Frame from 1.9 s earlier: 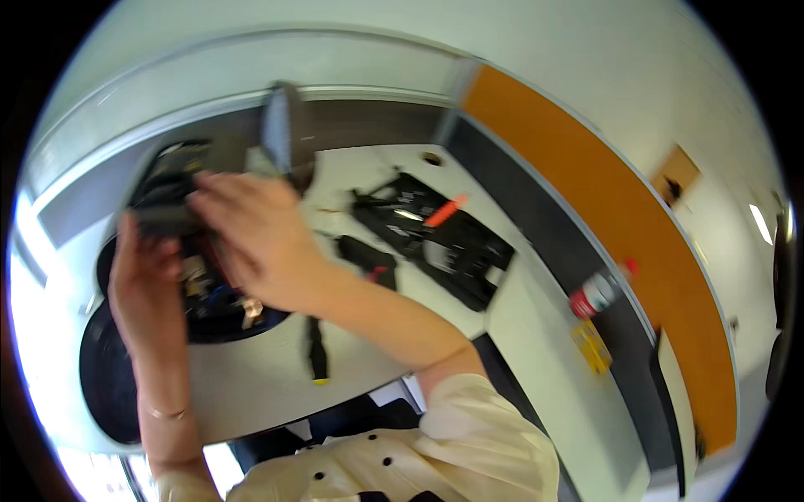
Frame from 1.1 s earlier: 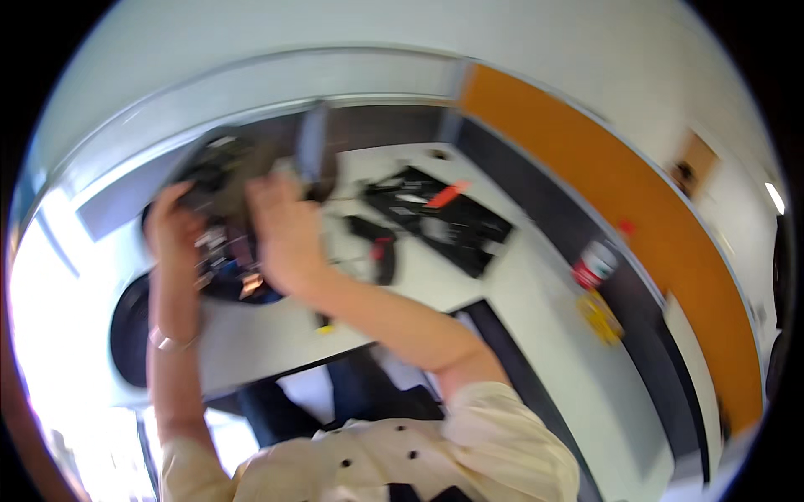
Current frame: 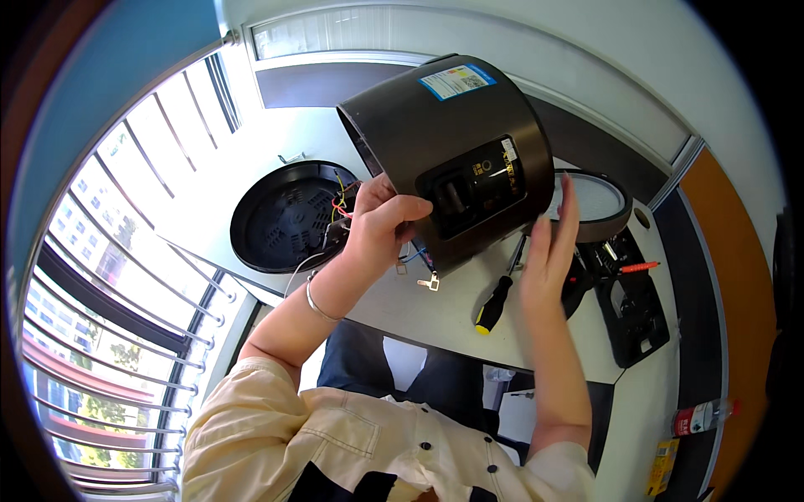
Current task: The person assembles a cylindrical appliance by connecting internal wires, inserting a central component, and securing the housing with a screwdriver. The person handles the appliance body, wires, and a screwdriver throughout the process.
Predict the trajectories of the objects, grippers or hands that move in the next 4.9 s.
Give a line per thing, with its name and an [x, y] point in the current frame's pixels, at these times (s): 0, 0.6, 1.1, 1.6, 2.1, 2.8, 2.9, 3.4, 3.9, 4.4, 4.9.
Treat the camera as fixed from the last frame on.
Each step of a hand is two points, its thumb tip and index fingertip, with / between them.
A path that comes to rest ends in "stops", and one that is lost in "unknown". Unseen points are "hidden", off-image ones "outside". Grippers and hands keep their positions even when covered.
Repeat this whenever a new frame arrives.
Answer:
dark brown rice cooker body: [455, 161] [458, 166] [459, 169] [459, 167] [464, 170] [464, 170] [463, 170] [458, 171] [441, 166] [430, 164] [425, 164]
left hand: [419, 204]/[427, 195] [414, 218]/[427, 194] [411, 222]/[423, 197] [411, 218]/[426, 195] [418, 228]/[433, 201] [432, 224]/[444, 199] [435, 223]/[445, 201] [440, 225]/[447, 200] [445, 226]/[458, 209] [447, 230]/[457, 225] [421, 211]/[436, 226]
right hand: [535, 217]/[562, 184] [520, 170]/[515, 149] [553, 165]/[566, 142] [528, 182]/[545, 155] [504, 223]/[546, 194] [484, 232]/[493, 219] [476, 246]/[482, 227] [450, 266]/[471, 235] [444, 260]/[472, 237] stops

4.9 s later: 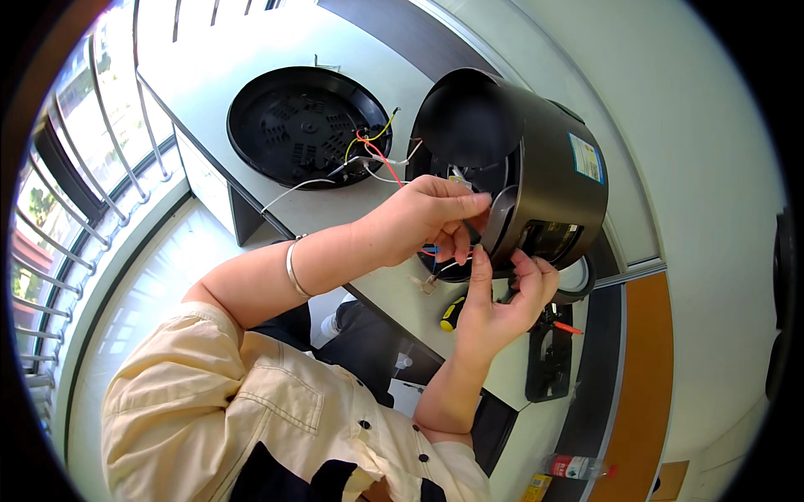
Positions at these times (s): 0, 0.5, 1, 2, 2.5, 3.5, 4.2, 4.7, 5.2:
dark brown rice cooker body: [511, 171] [521, 186] [536, 193] [541, 198] [543, 200] [541, 200] [546, 208] [539, 203] [509, 180]
left hand: [488, 208]/[487, 226] [474, 214]/[475, 225] [467, 216]/[480, 229] [459, 243]/[492, 214] [459, 254]/[493, 231] [483, 220]/[481, 231] [474, 217]/[480, 227] [480, 223]/[483, 234] [503, 243]/[501, 254]
right hand: [475, 253]/[513, 254] [471, 257]/[508, 251] [474, 262]/[514, 257] [477, 268]/[515, 263] [476, 271]/[514, 264] [468, 268]/[532, 264] [482, 272]/[531, 269] [467, 262]/[516, 261] [488, 249]/[523, 268]

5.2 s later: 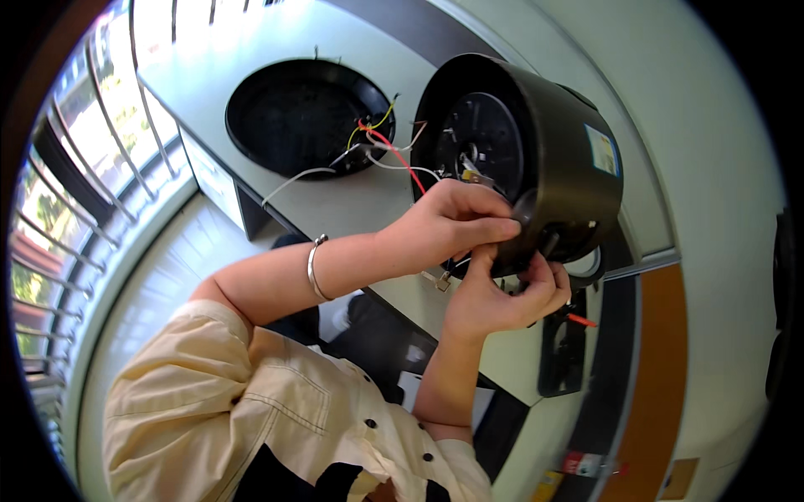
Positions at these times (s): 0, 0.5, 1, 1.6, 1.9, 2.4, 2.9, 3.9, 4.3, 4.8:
dark brown rice cooker body: [516, 161] [486, 164] [490, 170] [504, 174] [507, 174] [512, 178] [513, 180] [520, 176] [534, 183] [540, 188]
left hand: [512, 227]/[510, 239] [518, 218]/[531, 241] [509, 220]/[523, 246] [507, 249]/[529, 248] [508, 248]/[530, 251] [507, 255]/[529, 257] [508, 276]/[529, 260] [514, 264]/[508, 260] [509, 250]/[505, 246] [509, 248]/[513, 243]
right hand: [497, 234]/[534, 254] [525, 248]/[554, 268] [543, 262]/[569, 262] [542, 268]/[569, 267] [550, 275]/[575, 271] [559, 294]/[577, 285] [549, 315]/[566, 298] [492, 279]/[548, 279] outside outside

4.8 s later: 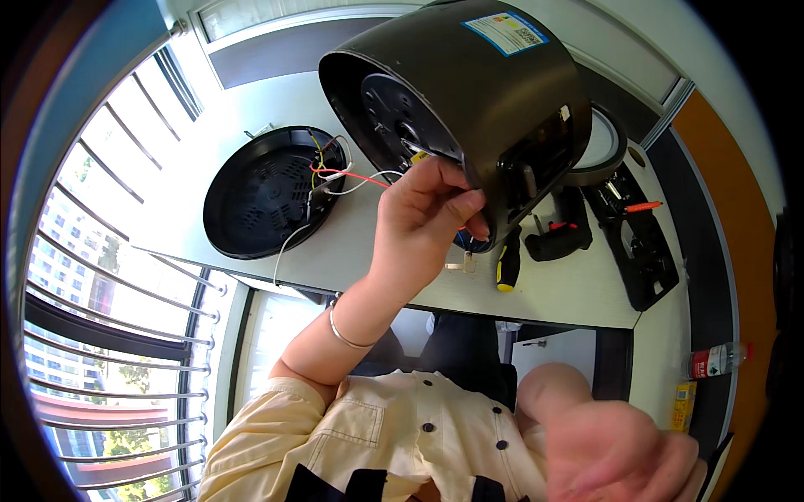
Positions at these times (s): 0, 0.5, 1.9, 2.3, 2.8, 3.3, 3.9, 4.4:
dark brown rice cooker body: [460, 118] [463, 111] [435, 122] [434, 134] [447, 130] [454, 126] stops
left hand: [474, 197]/[472, 190] [476, 200]/[472, 192] [495, 203]/[500, 196] [492, 207]/[506, 187] [496, 233]/[506, 200] [497, 221]/[501, 210] [530, 222]/[505, 204] [516, 215]/[489, 214]
right hand: outside [483, 230]/[533, 192] [500, 227]/[541, 200] [529, 217]/[567, 199] [539, 215]/[570, 189] [544, 210]/[569, 192] [548, 208]/[570, 198] [556, 211]/[575, 206]

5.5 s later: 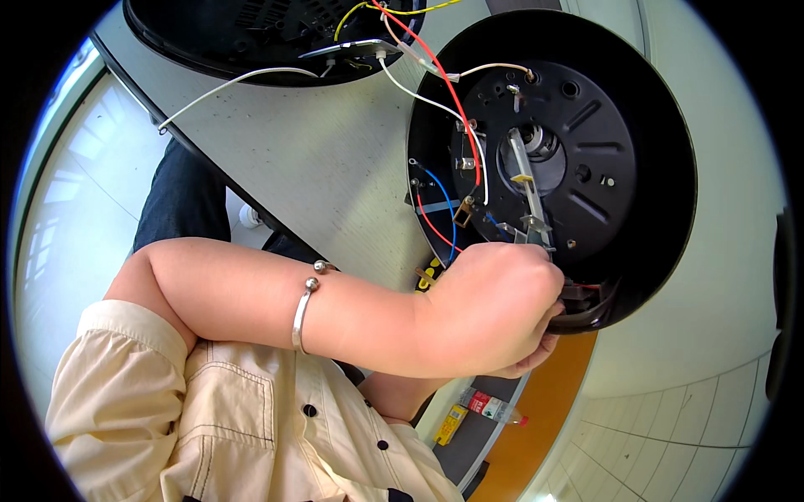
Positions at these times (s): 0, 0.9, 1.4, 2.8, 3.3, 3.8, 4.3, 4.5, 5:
dark brown rice cooker body: [551, 171] [551, 170] [555, 181] [569, 182] [566, 181] [563, 180] [554, 176] stops
left hand: [547, 319]/[524, 308] [544, 323]/[518, 312] [534, 308]/[523, 306] [527, 294]/[522, 287] [531, 298]/[522, 290] [516, 292]/[520, 289] [503, 305]/[520, 291] [495, 311]/[519, 296] outside
right hand: [529, 304]/[535, 319] [528, 303]/[528, 321] [530, 311]/[525, 325] [513, 300]/[540, 309] [512, 299]/[541, 308] [511, 298]/[534, 305] [514, 295]/[545, 308] [510, 293]/[539, 305] [504, 285]/[538, 308]

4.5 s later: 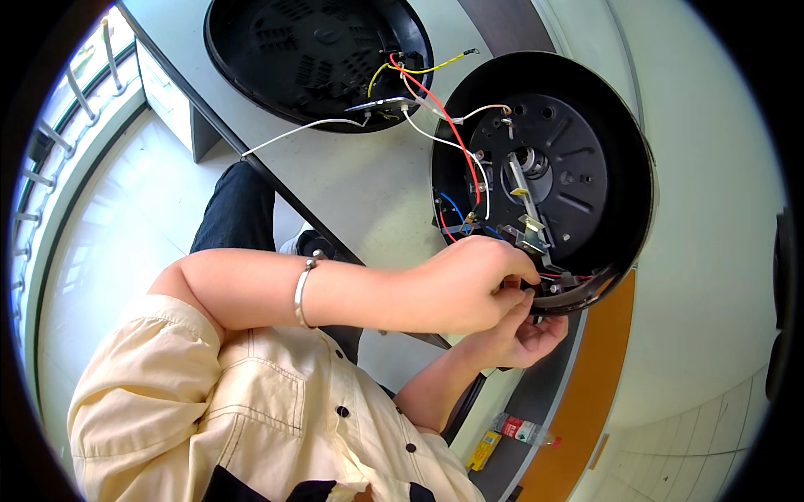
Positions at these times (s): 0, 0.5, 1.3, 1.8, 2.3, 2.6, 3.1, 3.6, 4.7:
dark brown rice cooker body: [544, 181] [544, 181] [547, 182] [562, 188] [568, 202] [568, 202] [568, 202] [538, 176] [555, 187]
round black base cover: [319, 55] [319, 55] [319, 55] [319, 55] [319, 55] [319, 55] [356, 29] [396, 30] [396, 30]
left hand: [509, 300]/[529, 287] outside outside outside [406, 321]/[426, 312] [367, 221]/[391, 209] [309, 106]/[332, 95] [446, 186]/[491, 163] [503, 285]/[507, 267]
right hand: [526, 294]/[554, 303] [519, 285]/[552, 305] [506, 277]/[547, 303] [493, 278]/[540, 298] [502, 351]/[561, 353] outside [597, 316]/[618, 305] [615, 250]/[596, 217] [614, 250]/[596, 217]

